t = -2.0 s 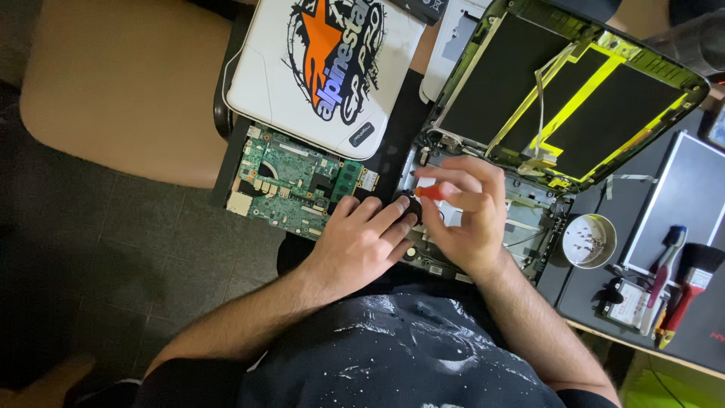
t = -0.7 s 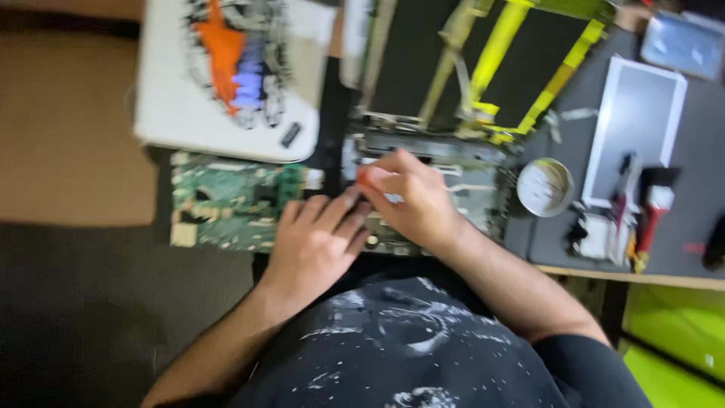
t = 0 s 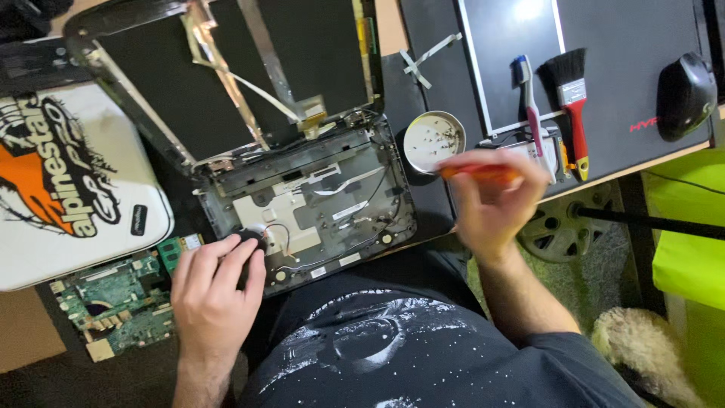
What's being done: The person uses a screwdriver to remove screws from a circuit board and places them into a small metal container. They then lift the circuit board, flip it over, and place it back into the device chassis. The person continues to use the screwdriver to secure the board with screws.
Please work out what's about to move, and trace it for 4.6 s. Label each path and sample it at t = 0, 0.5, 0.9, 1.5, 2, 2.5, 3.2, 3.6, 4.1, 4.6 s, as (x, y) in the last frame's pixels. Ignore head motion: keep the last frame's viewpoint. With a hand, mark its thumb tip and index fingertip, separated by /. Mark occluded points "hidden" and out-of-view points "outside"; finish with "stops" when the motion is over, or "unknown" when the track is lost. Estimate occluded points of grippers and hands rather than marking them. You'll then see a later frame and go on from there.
orange-handled screwdriver: (476, 172) (499, 141) (491, 139) (498, 139) (502, 138) (507, 144) (488, 140) (506, 141) (517, 149) (508, 150)
left hand: (259, 246)/(253, 240) (265, 232)/(259, 238) (271, 232)/(264, 238) (275, 236)/(268, 239) (344, 227)/(335, 230) (442, 152)/(434, 152) (437, 154)/(431, 152) (439, 151)/(438, 140) (443, 148)/(434, 149) (442, 151)/(434, 149)
right hand: (463, 167)/(499, 157) (485, 139)/(516, 127) (475, 140)/(503, 126) (482, 138)/(514, 126) (484, 136)/(519, 122) (484, 146)/(529, 121) (467, 137)/(498, 117) (487, 140)/(532, 117) (494, 146)/(544, 128) (486, 149)/(532, 131)

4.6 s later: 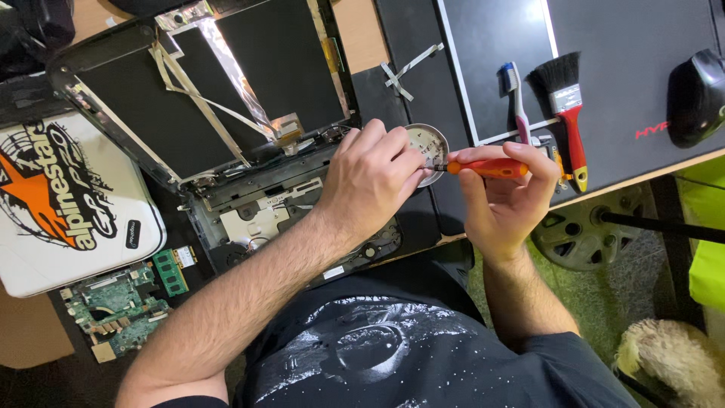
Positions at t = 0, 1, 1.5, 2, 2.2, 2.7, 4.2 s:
orange-handled screwdriver: (485, 168) (270, 264) (243, 272) (240, 273) (240, 274) (249, 273) hidden
left hand: (423, 166)/(415, 165) (243, 306)/(221, 303) (226, 304)/(210, 294) (227, 302)/(213, 297) (225, 302)/(210, 298) (223, 303)/(209, 295) (238, 295)/(218, 289)
right hand: (463, 166)/(508, 148) (271, 266)/(272, 251) (235, 283)/(240, 263) (232, 283)/(238, 264) (233, 283)/(236, 265) (239, 280)/(245, 268) (220, 264)/(221, 297)

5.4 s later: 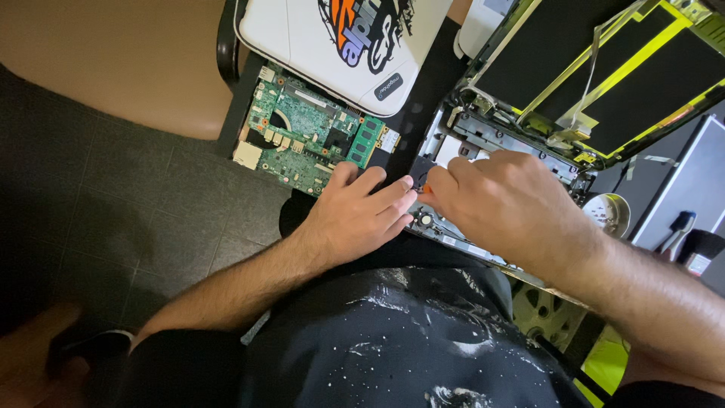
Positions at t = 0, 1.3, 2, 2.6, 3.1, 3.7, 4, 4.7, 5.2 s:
right hand: (424, 195)/(462, 199) (464, 192)/(454, 211) (482, 194)/(454, 207) (488, 190)/(460, 209) (482, 193)/(458, 215) (477, 197)/(458, 218) (463, 192)/(451, 215) (479, 192)/(454, 214) (467, 193)/(450, 206)

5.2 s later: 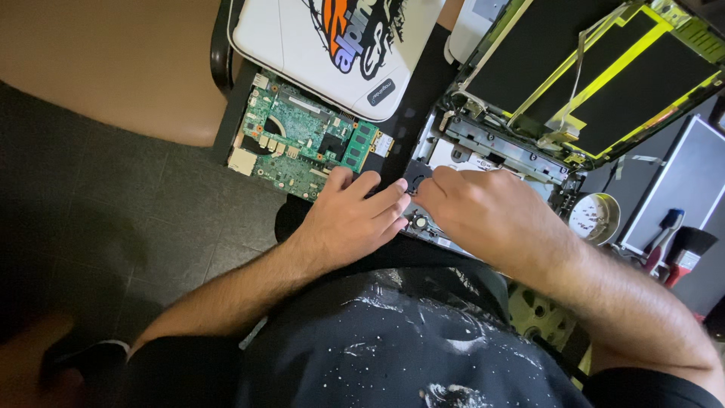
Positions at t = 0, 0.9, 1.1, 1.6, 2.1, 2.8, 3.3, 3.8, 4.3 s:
orange-handled screwdriver: hidden hidden hidden (454, 242) (540, 268) (562, 250) (571, 259) stops
large green motherboard: (289, 141) (289, 141) (289, 141) (289, 141) (289, 141) (289, 141) (289, 141) (289, 141) (305, 150)
left hand: (407, 213)/(404, 197) (405, 210)/(401, 195) (404, 204)/(396, 202) (415, 216)/(422, 199) (460, 200)/(466, 188) (464, 192)/(478, 195) (447, 241)/(434, 233) (306, 158)/(306, 137) (300, 153)/(293, 140)
right hand: (461, 194)/(444, 208) (459, 199)/(445, 216) (437, 200)/(431, 212) (492, 255)/(486, 260) (549, 266)/(568, 259) (571, 265)/(568, 266) (456, 251)/(466, 222) (387, 219)/(371, 171) (339, 201)/(335, 179)

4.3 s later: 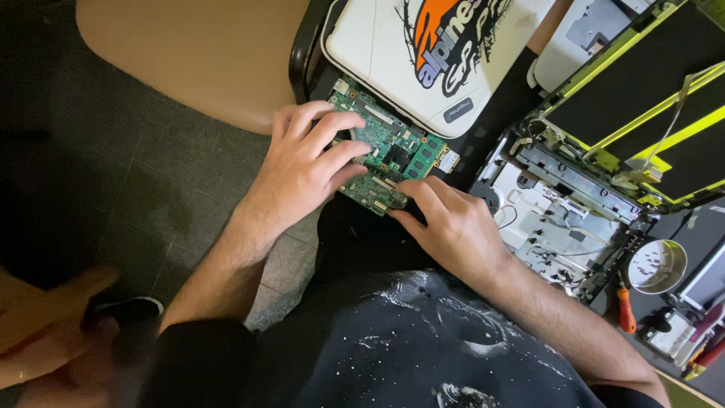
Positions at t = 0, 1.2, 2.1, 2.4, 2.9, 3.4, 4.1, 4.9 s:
large green motherboard: (372, 156) (383, 189) (552, 282) (567, 262) (450, 232) (409, 193) (448, 226) (493, 248)
left hand: (369, 160)/(365, 147) (360, 163)/(365, 145) (393, 144)/(407, 132) (449, 206)/(437, 190) (428, 246)/(439, 229) (390, 211)/(396, 205) (426, 234)/(428, 229) (463, 243)/(476, 238)
right hand: (397, 211)/(399, 190) (428, 235)/(422, 207) (604, 335)/(612, 312) (601, 325)/(619, 305) (580, 311)/(595, 277) (579, 243)/(612, 203) (543, 221)/(540, 216) (578, 197)/(542, 179)

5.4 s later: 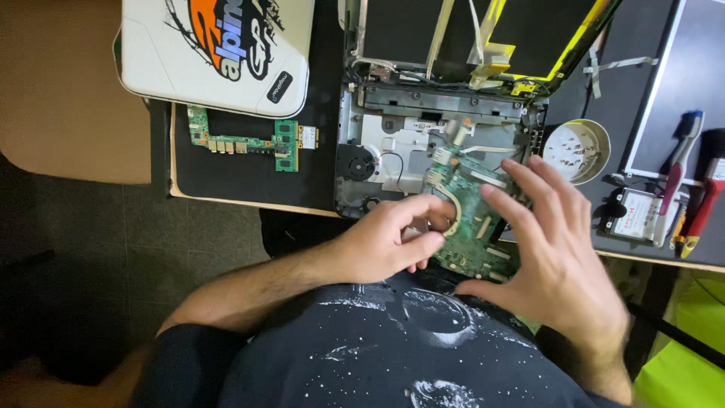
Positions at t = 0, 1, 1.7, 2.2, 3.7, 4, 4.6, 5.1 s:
large green motherboard: (470, 210) (447, 187) (395, 162) (392, 155) stops
left hand: (442, 240)/(455, 221) (358, 168)/(359, 160) (352, 174)/(355, 161) (365, 172)/(365, 162) (416, 199)/(427, 182) (415, 198)/(421, 186) (415, 199)/(416, 188) (414, 198)/(415, 187)
right hand: (460, 291)/(488, 186) (467, 250)/(435, 140) (411, 220)/(385, 116) (402, 230)/(387, 124) (468, 194)/(454, 170) (446, 192)/(447, 176) (459, 174)/(466, 173) (458, 179)/(464, 168)

